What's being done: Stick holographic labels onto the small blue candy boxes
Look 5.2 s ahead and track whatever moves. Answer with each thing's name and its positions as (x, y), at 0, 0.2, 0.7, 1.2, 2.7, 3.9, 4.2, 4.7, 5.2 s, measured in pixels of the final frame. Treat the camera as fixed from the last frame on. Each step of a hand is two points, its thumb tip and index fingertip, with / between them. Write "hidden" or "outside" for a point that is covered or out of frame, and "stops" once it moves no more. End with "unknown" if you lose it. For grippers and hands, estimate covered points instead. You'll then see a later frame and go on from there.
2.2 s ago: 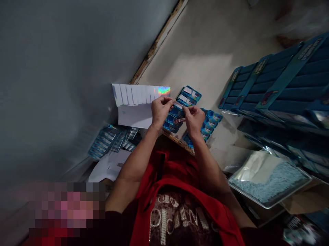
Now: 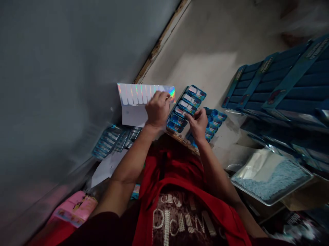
folded holographic label sheet: (140, 104) (150, 105) (141, 111) (141, 111) (142, 112) (144, 104) stops
small holographic label: hidden hidden hidden hidden hidden (185, 150) (181, 145) (178, 141) (182, 140)
left hand: (172, 98)/(168, 95) (166, 87)/(159, 83) (154, 90)/(152, 88) (152, 92)/(151, 92) (154, 94)/(154, 94) (171, 115)/(171, 119) (174, 118)/(169, 120) (171, 115)/(169, 117) (170, 115)/(164, 116)
right hand: (187, 114)/(196, 115) (190, 110)/(193, 109) (160, 91)/(155, 83) (160, 107)/(157, 103) (162, 105)/(160, 103) (179, 125)/(181, 128) (180, 123)/(181, 127) (179, 119)/(180, 124) (182, 118)/(190, 125)

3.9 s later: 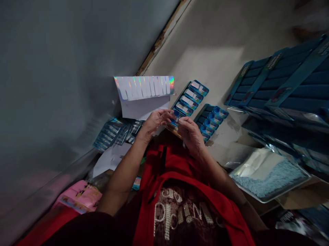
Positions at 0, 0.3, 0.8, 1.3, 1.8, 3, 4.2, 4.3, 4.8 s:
small holographic label: (184, 144) (180, 140) (178, 137) (182, 136) (175, 130) (173, 121) hidden hidden (173, 120)
left hand: (172, 110)/(172, 114) (174, 113)/(170, 115) (172, 110)/(170, 112) (171, 110)/(165, 111) (171, 130)/(170, 129) unknown
right hand: (180, 119)/(182, 123) (180, 118)/(181, 122) (180, 114)/(181, 120) (183, 114)/(190, 121) (179, 125)/(188, 124) (177, 121)/(185, 120) (170, 91)/(164, 83) (172, 92)/(166, 85) (172, 83)/(168, 81)

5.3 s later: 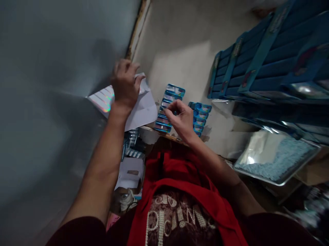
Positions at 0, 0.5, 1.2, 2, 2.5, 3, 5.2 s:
folded holographic label sheet: (136, 108) (128, 102) (128, 102) (120, 107) (127, 163) (124, 186) (132, 169)
small holographic label: (164, 109) (199, 117) (199, 107) (201, 107) stops
left hand: (152, 77)/(146, 74) (199, 115)/(190, 112) (192, 104)/(193, 99) (163, 91)/(157, 73) (122, 165)/(119, 164) (127, 190)/(116, 187) unknown
right hand: (166, 108)/(168, 112) (202, 116)/(205, 119) (206, 105)/(205, 109) (211, 112)/(217, 107) (175, 131)/(177, 127) (168, 148)/(169, 146) (215, 134)/(213, 134)

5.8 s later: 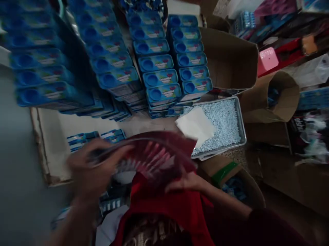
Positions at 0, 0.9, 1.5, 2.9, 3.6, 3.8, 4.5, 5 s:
holographic label sheet: hidden (174, 144) (104, 178) (114, 167) (112, 160) (112, 156) (110, 157) (109, 158)

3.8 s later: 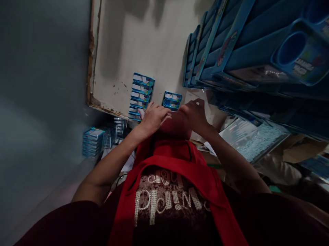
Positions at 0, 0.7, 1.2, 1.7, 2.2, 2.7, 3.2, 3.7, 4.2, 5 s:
holographic label sheet: (174, 124) (173, 126) (171, 127) (172, 126) (175, 127) (213, 142) (202, 128) (207, 125) (207, 126) (202, 126)
left hand: (167, 116)/(169, 115) (162, 112)/(163, 115) (161, 111)/(162, 112) (160, 111)/(161, 111) (164, 110)/(160, 111) (189, 119)/(186, 121) (189, 113)/(189, 119) (189, 111)/(190, 114) (188, 112)/(188, 118) (160, 110)/(170, 114)
right hand: (179, 111)/(178, 116) (169, 110)/(169, 115) (167, 110)/(165, 112) (165, 111)/(164, 112) (170, 111)/(170, 114) (231, 143)/(230, 139) (210, 125)/(215, 116) (193, 116)/(190, 109) (191, 123)/(187, 118) (176, 117)/(178, 118)

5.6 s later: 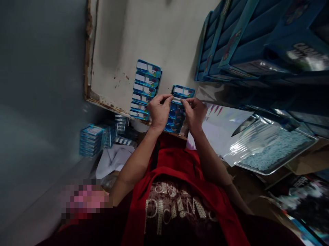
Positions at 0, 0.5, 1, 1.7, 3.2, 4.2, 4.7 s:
small holographic label: hidden hidden (187, 118) (174, 108) stops
left hand: (171, 96)/(172, 97) (171, 93)/(169, 90) (164, 111)/(167, 110) (168, 103)/(168, 106) (200, 113)/(203, 115) (201, 116)/(199, 122) (199, 115)/(200, 120)
right hand: (182, 98)/(183, 103) (182, 97)/(191, 100) (188, 101)/(192, 109) (181, 106)/(190, 103) (212, 116)/(207, 108) (209, 128)/(201, 119) (207, 129)/(200, 117)

